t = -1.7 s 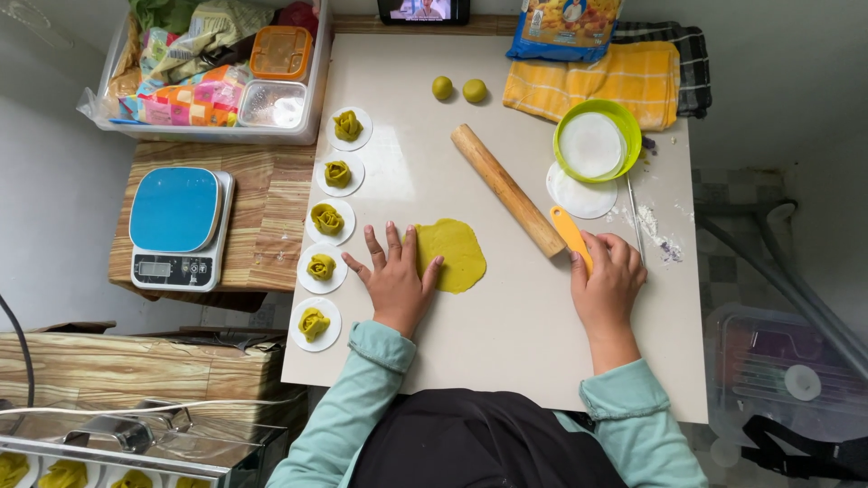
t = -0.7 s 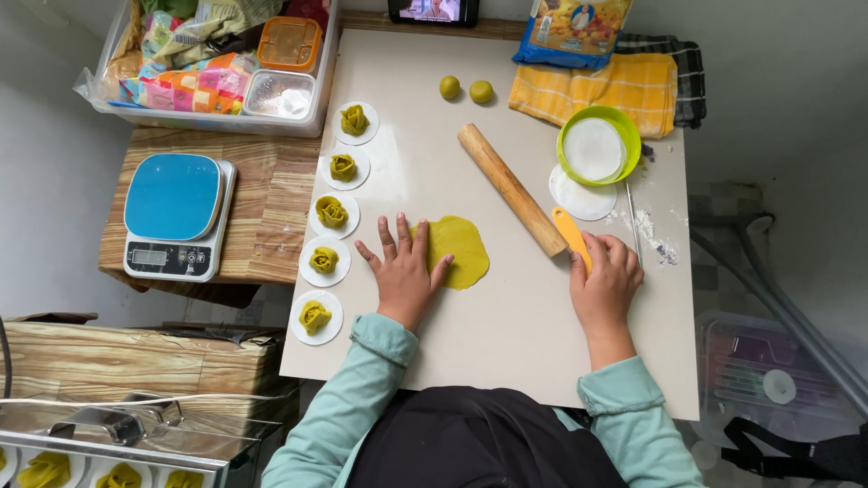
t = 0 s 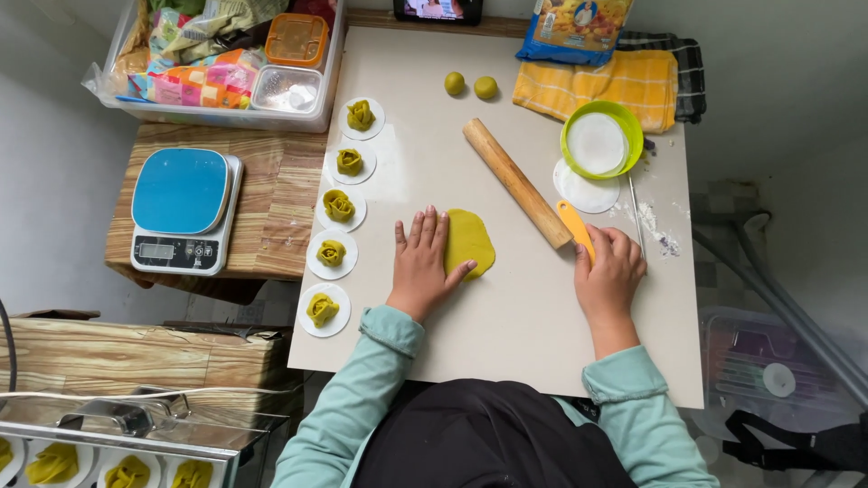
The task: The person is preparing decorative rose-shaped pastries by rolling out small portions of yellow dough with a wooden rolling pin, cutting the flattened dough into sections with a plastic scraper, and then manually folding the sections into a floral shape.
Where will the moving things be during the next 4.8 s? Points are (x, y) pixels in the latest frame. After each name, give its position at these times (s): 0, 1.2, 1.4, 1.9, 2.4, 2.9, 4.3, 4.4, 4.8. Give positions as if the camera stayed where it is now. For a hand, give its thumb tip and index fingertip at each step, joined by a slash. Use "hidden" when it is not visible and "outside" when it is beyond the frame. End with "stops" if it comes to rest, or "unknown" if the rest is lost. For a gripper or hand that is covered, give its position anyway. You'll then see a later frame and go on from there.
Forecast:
yellow-orange plastic scraper: (578, 232) (603, 249) (525, 235) (484, 230) (476, 235) (477, 255) (478, 226) (479, 226) (506, 206)
left hand: (475, 261)/(444, 215) (434, 223)/(406, 186) (426, 179)/(438, 156) (412, 172)/(441, 153) (411, 172)/(442, 156) (407, 175)/(441, 159) (395, 167)/(439, 157) stops
right hand: (581, 248)/(589, 230) (598, 255)/(599, 251) (519, 234)/(529, 221) (469, 240)/(483, 221) (462, 242)/(469, 229) (467, 256)/(473, 250) (468, 225)/(471, 228) (469, 226)/(472, 229) (496, 209)/(499, 212)

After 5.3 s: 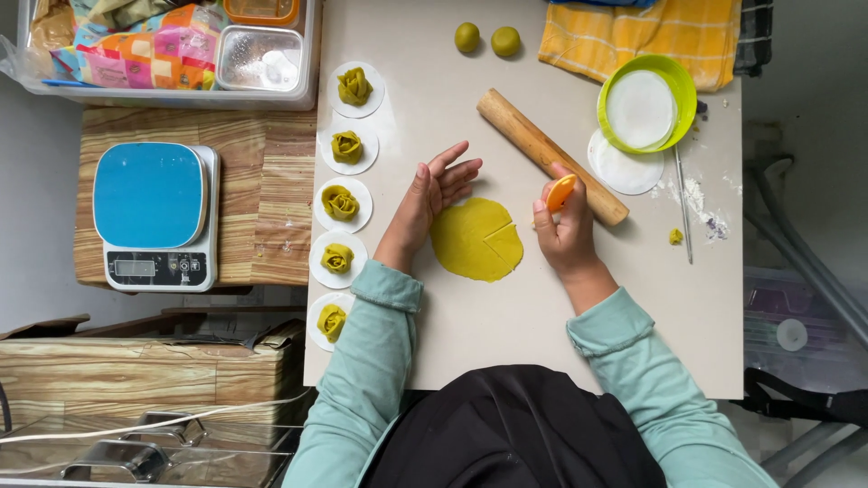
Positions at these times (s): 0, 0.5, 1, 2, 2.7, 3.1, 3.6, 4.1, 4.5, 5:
yellow-orange plastic scraper: (559, 194) (532, 212) (560, 211) (554, 205) (552, 196) (551, 193) (551, 198) (553, 201) (569, 206) (494, 205)
left hand: (417, 164)/(466, 143) (468, 207)/(483, 176) (466, 250)/(458, 219) (467, 248)/(451, 212) (464, 254)/(441, 220) (460, 262)/(438, 228) (446, 258)/(442, 237) (462, 255)/(439, 233) (463, 254)/(442, 222) (464, 253)/(432, 219)
right hand: (539, 202)/(553, 172) (525, 222)/(525, 187) (541, 221)/(541, 180) (532, 217)/(533, 181) (527, 209)/(536, 172) (523, 210)/(536, 172) (522, 210)/(538, 181) (523, 209)/(535, 192) (540, 208)/(552, 202) (468, 225)/(468, 202)

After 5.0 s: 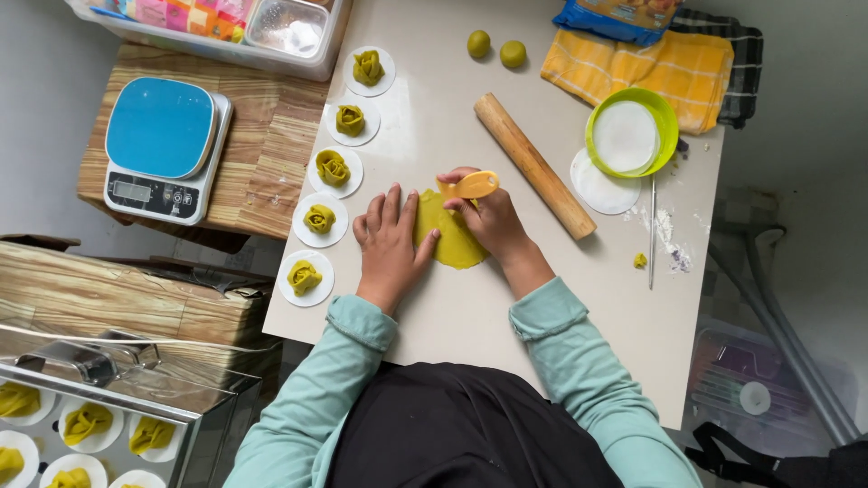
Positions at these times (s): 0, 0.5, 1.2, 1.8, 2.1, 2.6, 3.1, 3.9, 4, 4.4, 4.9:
yellow-orange plastic scraper: (469, 187) (471, 198) (473, 197) (471, 199) (476, 194) (472, 195) (473, 196) (487, 158) (496, 171) (459, 235) (453, 249)
left hand: (437, 231)/(414, 195) (433, 231)/(412, 195) (433, 230)/(419, 195) (434, 230)/(419, 194) (434, 230)/(420, 195) (434, 230)/(419, 194) (433, 230)/(420, 194) (431, 232)/(412, 198) (429, 233)/(410, 200) (439, 243)/(427, 202) (443, 246)/(429, 217)
right hand: (443, 201)/(446, 180) (451, 211)/(454, 187) (451, 209)/(457, 184) (449, 210)/(457, 187) (453, 206)/(463, 185) (451, 206)/(461, 189) (451, 204)/(461, 192) (462, 167)/(474, 161) (465, 172)/(480, 164) (427, 233)/(438, 204) (430, 250)/(431, 225)

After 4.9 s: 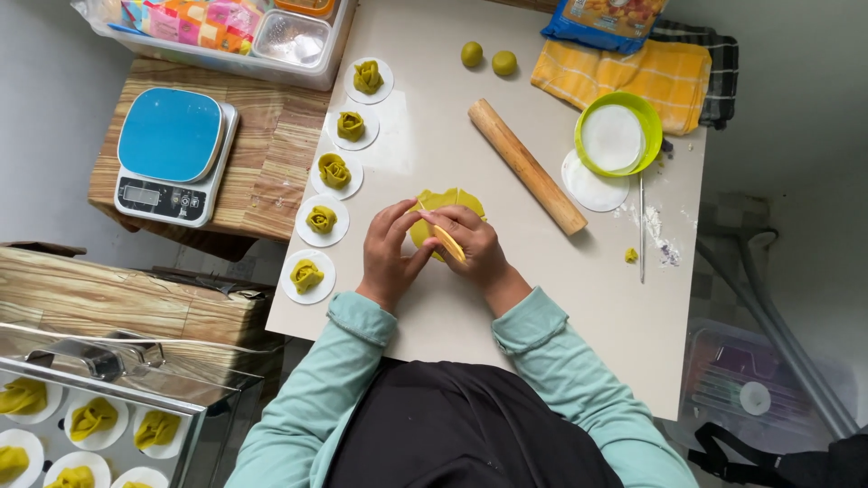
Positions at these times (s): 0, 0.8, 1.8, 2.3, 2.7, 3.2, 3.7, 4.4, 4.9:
yellow-orange plastic scraper: (448, 241) (417, 225) (434, 204) (442, 206) (443, 212) (428, 201) (406, 183) (425, 225) (438, 218)
left hand: (438, 240)/(424, 212) (429, 229)/(420, 214) (442, 211)/(434, 199) (444, 214)/(436, 200) (444, 216)/(437, 202) (435, 206)/(428, 203) (418, 191)/(408, 187) (441, 226)/(440, 224) (444, 223)/(443, 220)
right hand: (425, 242)/(426, 218) (436, 235)/(438, 208) (481, 173)/(480, 161) (476, 175)/(478, 161) (474, 176)/(478, 162) (474, 179)/(478, 163) (475, 179)/(480, 162) (482, 174)/(483, 161) (482, 171)/(482, 160)

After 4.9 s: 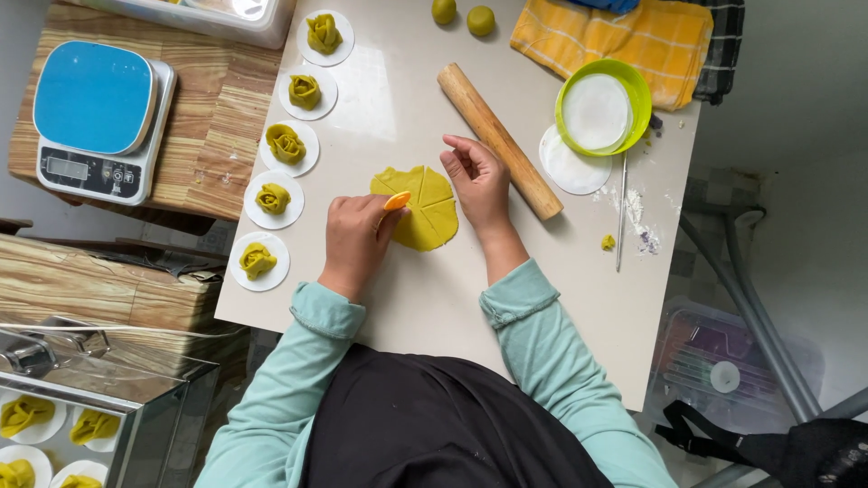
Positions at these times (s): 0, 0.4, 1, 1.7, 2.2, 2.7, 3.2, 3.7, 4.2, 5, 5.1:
yellow-orange plastic scraper: (396, 202) (399, 205) (363, 216) (432, 230) (461, 234) (445, 229) (436, 226) (426, 237) (476, 224) (507, 225) (507, 225)
left hand: (403, 208)/(402, 204) (400, 207)/(399, 204) (371, 219)/(367, 217) (402, 235)/(413, 221) (412, 254)/(398, 212) (383, 245)/(375, 218) (379, 241)/(376, 222) stops
right hand: (444, 151)/(445, 137) (441, 153)/(443, 138) (437, 156)/(440, 142) (406, 249)/(416, 217) (438, 240)/(445, 219) (424, 235)/(425, 217) (412, 235)/(417, 220) (404, 251)/(412, 238) (460, 238)/(476, 208) (388, 248)/(401, 235) (388, 243)/(399, 234)

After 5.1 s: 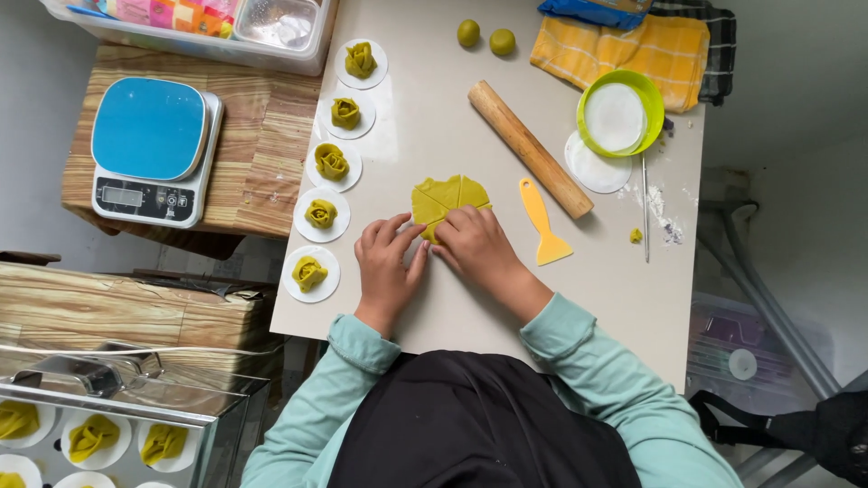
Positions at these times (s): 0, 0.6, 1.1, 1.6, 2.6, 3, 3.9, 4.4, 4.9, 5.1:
left hand: (425, 243)/(423, 228) (423, 243)/(422, 230) (424, 243)/(421, 227) (430, 227)/(430, 231) (430, 226)/(430, 227) (429, 218)/(432, 218) (428, 216)/(431, 214) (431, 209)/(432, 208) (435, 202)/(437, 203) (438, 203)/(440, 203)
right hand: (433, 247)/(443, 238) (432, 246)/(439, 235) (438, 240)/(442, 237) (441, 246)/(448, 231) (448, 236)/(454, 232) (460, 230)/(460, 225) (460, 223)/(459, 220) (461, 223)/(461, 221) (466, 214)/(463, 209) (453, 228)/(455, 211)

